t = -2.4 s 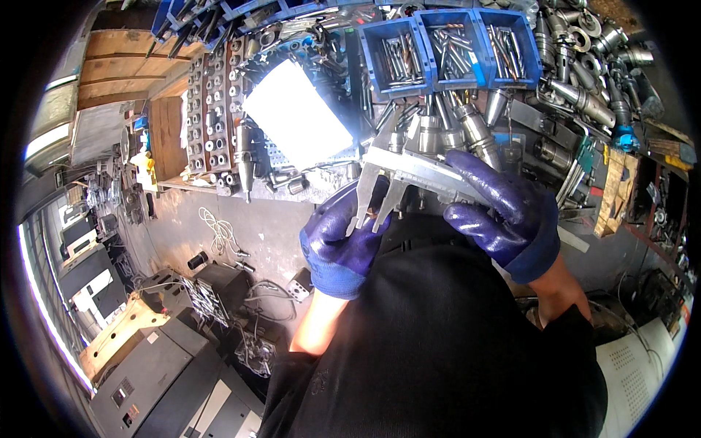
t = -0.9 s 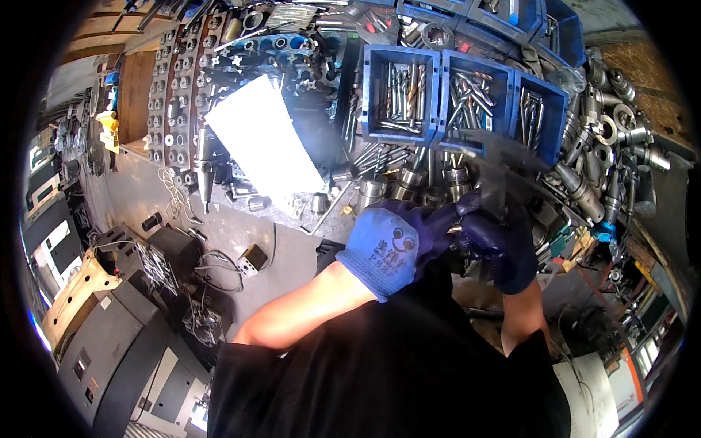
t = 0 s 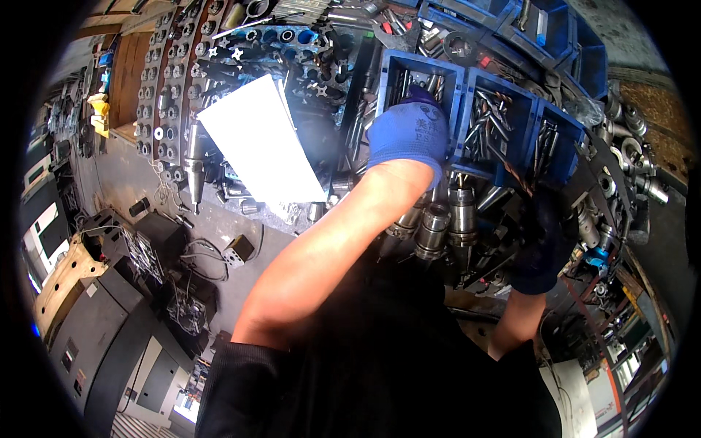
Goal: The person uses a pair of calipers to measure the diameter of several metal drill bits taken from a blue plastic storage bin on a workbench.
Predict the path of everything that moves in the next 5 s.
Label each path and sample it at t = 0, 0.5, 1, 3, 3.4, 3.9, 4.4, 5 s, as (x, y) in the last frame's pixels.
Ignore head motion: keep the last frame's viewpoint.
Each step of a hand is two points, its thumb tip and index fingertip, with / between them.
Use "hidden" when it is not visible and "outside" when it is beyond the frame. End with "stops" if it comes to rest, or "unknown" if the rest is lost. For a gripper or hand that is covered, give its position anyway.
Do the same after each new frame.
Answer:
steel vernier calipers: (575, 192) (572, 190) (559, 179) (533, 178) (532, 177) (532, 180) (529, 179) (523, 180)
bronze-tinted drill bit with steel shank: (424, 144) (415, 161) hidden hidden hidden hidden hidden hidden
left hand: (427, 128)/(422, 121) (397, 190)/(402, 169) (473, 191)/(488, 166) (426, 157)/(424, 142) (436, 154)/(433, 131) (423, 171)/(434, 154) (431, 154)/(427, 145) (410, 182)/(408, 155)
right hand: (541, 196)/(541, 182) (542, 192)/(542, 176) (524, 187)/(531, 173) (506, 198)/(506, 184) (504, 199)/(502, 189) (499, 199)/(499, 187) (499, 201)/(500, 187) (494, 200)/(494, 183)

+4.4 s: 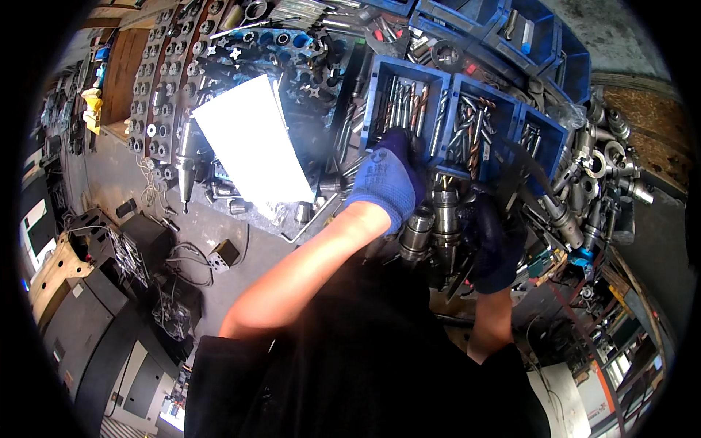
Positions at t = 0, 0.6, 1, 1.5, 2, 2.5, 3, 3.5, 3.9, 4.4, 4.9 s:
left hand: (417, 157)/(412, 148) (396, 184)/(394, 158) (403, 164)/(405, 138) (396, 213)/(412, 185) (387, 166)/(386, 146) (396, 174)/(400, 149) (392, 170)/(400, 131) (392, 163)/(394, 131) (390, 176)/(403, 145) (396, 171)/(411, 137) (403, 165)/(401, 145)

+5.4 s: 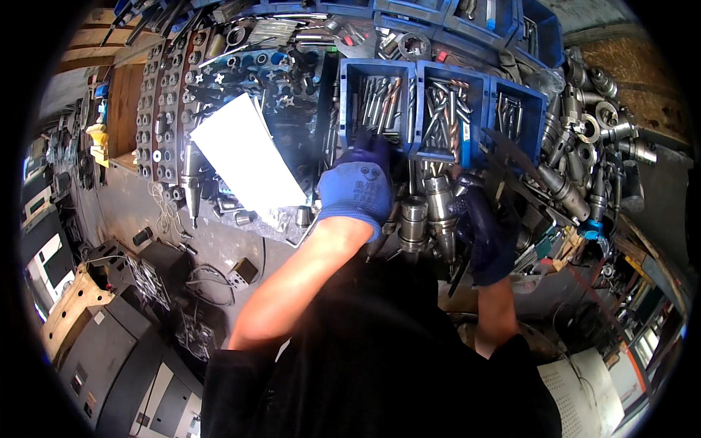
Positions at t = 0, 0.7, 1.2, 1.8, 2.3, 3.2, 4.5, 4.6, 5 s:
steel vernier calipers: (496, 170) (500, 171) (503, 173) (460, 199) (403, 238) (417, 246) (438, 242) stops
left hand: (377, 170)/(378, 146) (379, 157)/(373, 131) (381, 184)/(379, 152) (372, 246)/(371, 211) (321, 270)/(312, 246) (289, 240)/(288, 229) (291, 241)/(288, 223) stops
right hand: (471, 190)/(471, 174) (475, 191)/(473, 178) (476, 194)/(474, 177) (442, 224)/(443, 205) (396, 257)/(393, 242) (412, 254)/(414, 253) (419, 249)/(423, 245) stops

